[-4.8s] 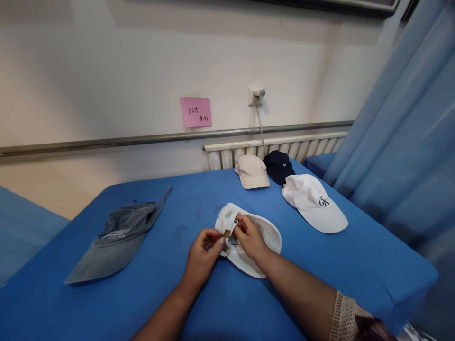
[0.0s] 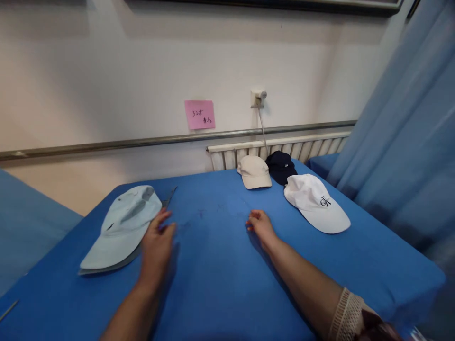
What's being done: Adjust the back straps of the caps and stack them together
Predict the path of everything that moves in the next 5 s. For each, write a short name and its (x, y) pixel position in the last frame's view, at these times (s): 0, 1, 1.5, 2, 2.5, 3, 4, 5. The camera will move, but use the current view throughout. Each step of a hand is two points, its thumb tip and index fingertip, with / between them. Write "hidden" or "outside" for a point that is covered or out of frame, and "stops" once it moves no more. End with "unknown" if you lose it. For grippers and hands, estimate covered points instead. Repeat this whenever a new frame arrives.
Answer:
beige cap: (254, 171) (233, 204) (238, 216) (247, 212) (250, 213) stops
left hand: (177, 225)/(171, 217) (202, 210)/(218, 212) (208, 218)/(218, 212) (219, 224)/(220, 224) (237, 239)/(240, 238) (240, 239)/(241, 240) (243, 246)/(240, 249) (239, 243)/(235, 240)
right hand: (248, 218)/(249, 212) (266, 200)/(265, 201) (223, 243)/(221, 222) (241, 218)/(243, 223) (240, 222)/(244, 225) (240, 224)/(243, 227) stops

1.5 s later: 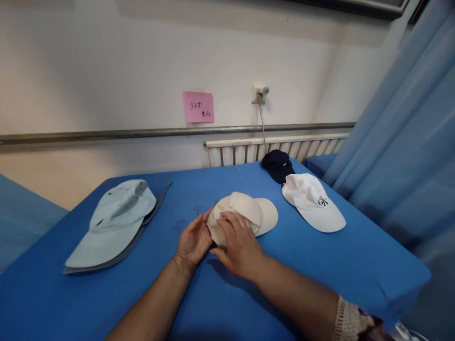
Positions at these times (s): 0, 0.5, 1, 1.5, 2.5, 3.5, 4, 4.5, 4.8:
beige cap: (242, 214) (248, 210) (250, 211) (251, 211) (251, 209) (252, 209) (249, 211) stops
left hand: (206, 214)/(216, 209) (217, 221)/(218, 221) (235, 237)/(238, 235) (238, 237)/(238, 238) (241, 244)/(239, 247) (238, 241)/(233, 238) (235, 248)/(234, 241) (242, 249)/(240, 249) (230, 231)/(230, 230)
right hand: (222, 240)/(220, 219) (239, 216)/(241, 220) (238, 219)/(242, 223) (238, 222)/(241, 224) (238, 224)/(241, 226) stops

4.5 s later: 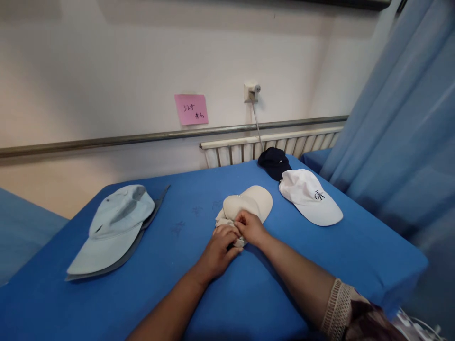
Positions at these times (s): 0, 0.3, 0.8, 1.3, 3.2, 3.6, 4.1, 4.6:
beige cap: (244, 209) (242, 209) (242, 207) (242, 207) (223, 250) (236, 213) (117, 205) (113, 226)
left hand: (240, 248)/(239, 248) (227, 230)/(228, 229) (226, 235)/(224, 233) (220, 230)/(218, 223) (193, 217)/(208, 224) (220, 226)/(220, 222) (87, 228)/(86, 226) (96, 242)/(83, 236)
right hand: (235, 223)/(236, 224) (235, 222)/(235, 224) (235, 232)/(228, 225) (228, 234)/(227, 231) (242, 209)/(239, 211) (264, 199)/(260, 198) (249, 208)/(250, 208) (244, 211)/(244, 210)

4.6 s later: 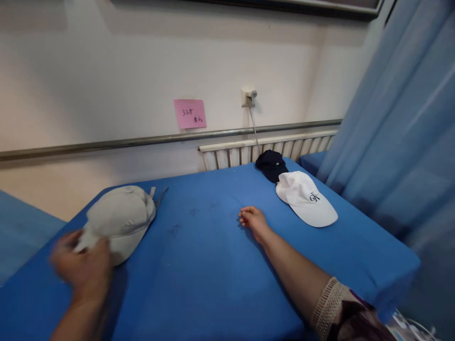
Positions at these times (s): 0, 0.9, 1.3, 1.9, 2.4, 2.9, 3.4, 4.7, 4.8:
white cap with CK logo: (305, 197) (273, 196) (228, 213) (229, 210) (231, 208) (230, 209) (233, 206) (223, 212) (222, 215)
left hand: (95, 243)/(82, 236) (228, 227)/(228, 220) (208, 221)/(209, 215) (212, 228)/(211, 221) (232, 238)/(234, 230) (231, 240)/(231, 242) (226, 236)/(227, 227) (186, 218)/(187, 222) (176, 215)/(178, 220)
right hand: (241, 213)/(241, 212) (280, 192)/(277, 190) (251, 203)/(247, 195) (227, 231)/(225, 230) (229, 231)/(227, 224) (230, 231)/(226, 222) (235, 223)/(236, 223) (229, 232)/(230, 229) (224, 240)/(225, 235)

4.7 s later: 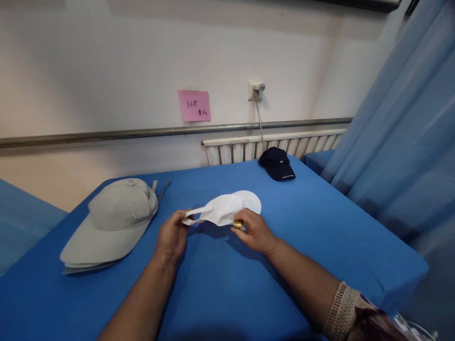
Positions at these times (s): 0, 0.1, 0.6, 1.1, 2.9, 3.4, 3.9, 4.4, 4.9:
white cap with CK logo: (228, 208) (227, 212) (228, 207) (213, 232) (102, 208) (104, 211) (106, 215) stops
dark navy cap: (277, 164) (277, 164) (277, 164) (277, 164) (277, 164) (277, 164) (277, 164) (276, 162) (259, 178)
left hand: (189, 213)/(190, 217) (180, 210)/(181, 215) (245, 248)/(245, 231) unknown
right hand: (233, 230)/(234, 226) (228, 237)/(230, 232) (229, 233)/(230, 224) (239, 211)/(233, 220) (243, 218)/(241, 214) (241, 221)/(240, 217) (248, 207)/(248, 200) (286, 170)/(285, 171) (285, 192)/(287, 188)

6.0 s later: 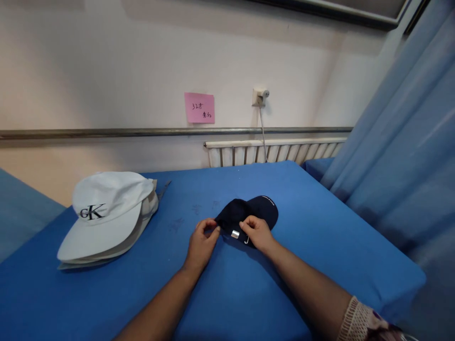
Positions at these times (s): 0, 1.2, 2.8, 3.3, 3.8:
dark navy cap: (245, 217) (248, 220) (243, 216) (212, 222) (208, 260)
left hand: (221, 228)/(217, 225) (233, 245)/(234, 248) (245, 257)/(246, 245) (185, 216)/(193, 209) unknown
right hand: (239, 223)/(244, 231) (238, 233)/(244, 237) (242, 238)/(242, 234) (252, 214)/(251, 209) (235, 238)/(226, 233)

